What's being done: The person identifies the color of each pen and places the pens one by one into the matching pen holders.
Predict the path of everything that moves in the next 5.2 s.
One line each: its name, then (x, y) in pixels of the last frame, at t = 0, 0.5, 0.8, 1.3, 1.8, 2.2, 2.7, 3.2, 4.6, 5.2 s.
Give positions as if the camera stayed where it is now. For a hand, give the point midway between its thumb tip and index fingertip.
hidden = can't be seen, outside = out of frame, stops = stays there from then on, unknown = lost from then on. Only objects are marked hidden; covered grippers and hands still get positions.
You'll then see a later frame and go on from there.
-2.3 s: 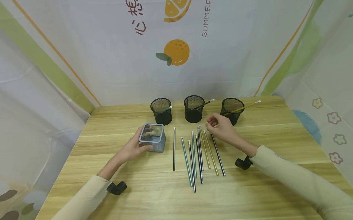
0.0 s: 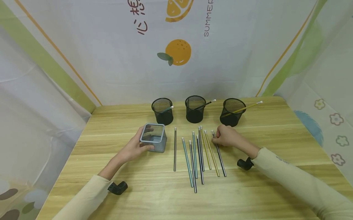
dark blue pencil: (219, 153) (223, 153) (223, 153) (223, 154) (220, 150) (217, 141) (207, 128) (203, 120) (191, 115) (181, 113)
right hand: (214, 140) (214, 140) (215, 140) (214, 141) (212, 137) (210, 128) (207, 117) (205, 109) (194, 104) (185, 103)

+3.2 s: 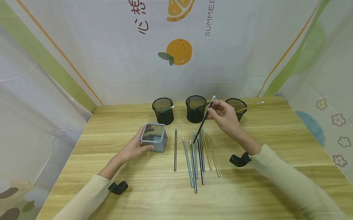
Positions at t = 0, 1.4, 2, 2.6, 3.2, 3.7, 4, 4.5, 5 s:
dark blue pencil: (204, 120) (192, 115) (182, 113) (169, 120) (163, 127) stops
right hand: (206, 109) (194, 104) (186, 103) (171, 112) (171, 127) (180, 131) (184, 131) (193, 131) (201, 130)

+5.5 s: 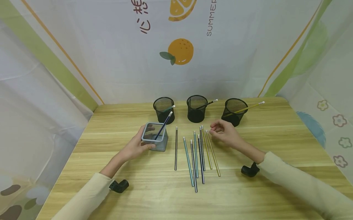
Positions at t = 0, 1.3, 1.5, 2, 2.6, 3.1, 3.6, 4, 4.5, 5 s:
yellow pencil: (213, 153) (214, 153) (216, 152) (218, 153) (222, 152) (226, 149) (225, 145) (225, 143) (225, 140) (226, 133)
right hand: (208, 130) (209, 142) (210, 143) (210, 143) (214, 142) (219, 139) (219, 135) (218, 133) (219, 130) (221, 123)

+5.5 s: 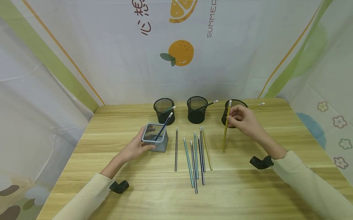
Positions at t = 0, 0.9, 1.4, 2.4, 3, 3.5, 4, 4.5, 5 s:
yellow pencil: (227, 126) (237, 113) (245, 107) (262, 98) (256, 104) (245, 112) stops
right hand: (225, 117) (240, 108) (249, 103) (267, 95) (263, 100) (259, 99) (260, 97) (249, 102) (231, 116)

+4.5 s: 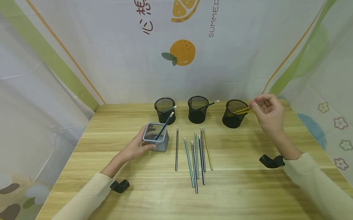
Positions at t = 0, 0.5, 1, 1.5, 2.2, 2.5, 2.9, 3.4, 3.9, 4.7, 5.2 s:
yellow pencil: (208, 149) (208, 149) (208, 149) (208, 149) (208, 149) (208, 149) (208, 149) (213, 147) (218, 144) (226, 136) (230, 128)
right hand: (251, 102) (232, 116) (222, 126) (217, 132) (212, 138) (208, 141) (206, 144) (211, 145) (214, 142) (223, 133) (228, 126)

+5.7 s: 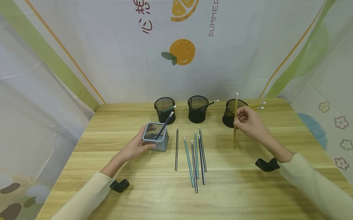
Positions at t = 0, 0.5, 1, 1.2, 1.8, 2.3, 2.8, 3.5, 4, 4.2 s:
yellow pencil: (236, 121) (243, 110) (250, 103) (252, 102) (262, 94) (259, 97) (255, 97) (246, 102) (245, 106) (245, 106)
right hand: (234, 119) (240, 112) (248, 106) (249, 105) (257, 98) (257, 100) (251, 101) (245, 105) (247, 100) (245, 101)

